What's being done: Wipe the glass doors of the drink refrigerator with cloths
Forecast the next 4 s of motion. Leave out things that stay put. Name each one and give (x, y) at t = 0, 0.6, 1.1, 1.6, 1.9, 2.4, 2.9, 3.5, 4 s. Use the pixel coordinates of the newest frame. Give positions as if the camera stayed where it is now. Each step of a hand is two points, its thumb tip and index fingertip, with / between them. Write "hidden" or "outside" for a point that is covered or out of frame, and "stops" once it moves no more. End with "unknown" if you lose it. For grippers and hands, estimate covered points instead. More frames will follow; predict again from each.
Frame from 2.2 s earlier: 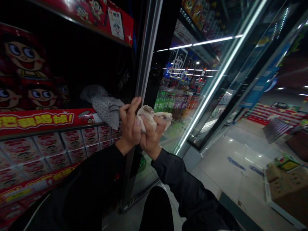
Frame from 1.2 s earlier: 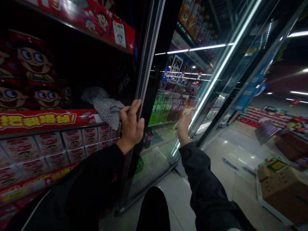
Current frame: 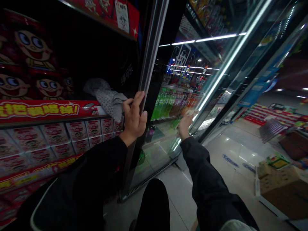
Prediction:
cream spotted cloth: hidden (156, 131) (190, 121) (155, 134) (155, 141) (184, 132) (145, 149) (181, 134) (182, 110)

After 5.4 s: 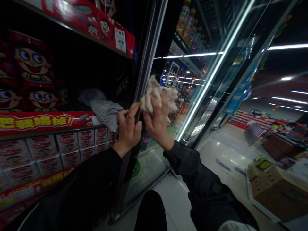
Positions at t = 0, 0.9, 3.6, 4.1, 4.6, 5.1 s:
cream spotted cloth: (158, 97) hidden hidden (152, 135) (182, 135) (150, 146)

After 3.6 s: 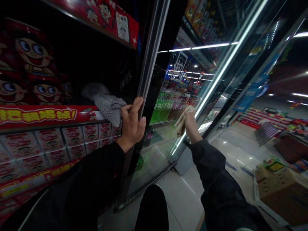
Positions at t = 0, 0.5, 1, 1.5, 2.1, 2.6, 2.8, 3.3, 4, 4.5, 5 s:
cream spotted cloth: hidden (155, 131) (186, 131) (153, 141) (172, 137) (172, 139) (148, 151) (169, 144) (156, 131) (175, 123) (187, 110)

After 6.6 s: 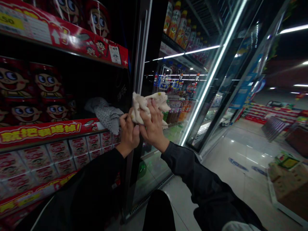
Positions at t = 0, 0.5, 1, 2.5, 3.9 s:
cream spotted cloth: (150, 106) (182, 109) (182, 112) (175, 116) (168, 129)
right hand: (138, 123)/(136, 111) (173, 117)/(177, 109) (179, 105)/(183, 100) (166, 121)/(173, 114) (161, 132)/(169, 127)

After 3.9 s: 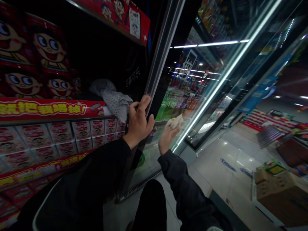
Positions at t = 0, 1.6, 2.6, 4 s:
cream spotted cloth: (175, 123) (149, 145) (169, 138) (82, 187)
left hand: (150, 116)/(150, 98) (151, 117)/(149, 99) (150, 118)/(149, 98) (83, 178)/(87, 166)
right hand: (167, 126)/(177, 121) (134, 153)/(139, 145) (155, 143)/(161, 137) (88, 170)/(79, 164)

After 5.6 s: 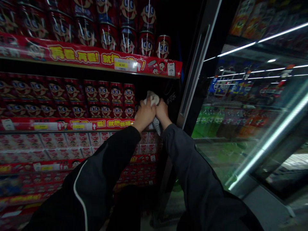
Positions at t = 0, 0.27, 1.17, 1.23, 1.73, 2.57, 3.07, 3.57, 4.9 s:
cream spotted cloth: (152, 99) (151, 104) (148, 109) stops
grey dotted cloth: (157, 122) (158, 112) (203, 104) (204, 104) (244, 106) (202, 113) (256, 112) (253, 105) hidden
left hand: (153, 105)/(150, 97) (153, 105)/(152, 99) (186, 110)/(184, 89) (195, 114)/(191, 90) (194, 120)/(189, 98) (188, 127)/(186, 109) (189, 127)/(185, 109) (186, 128)/(184, 111) (186, 131)/(185, 112)
right hand: (154, 103)/(154, 101) (163, 97)/(163, 92) (191, 103)/(201, 86) (192, 104)/(201, 87) (243, 107)/(249, 95) (192, 119)/(191, 104) (248, 114)/(252, 105) (241, 108)/(249, 100) unknown

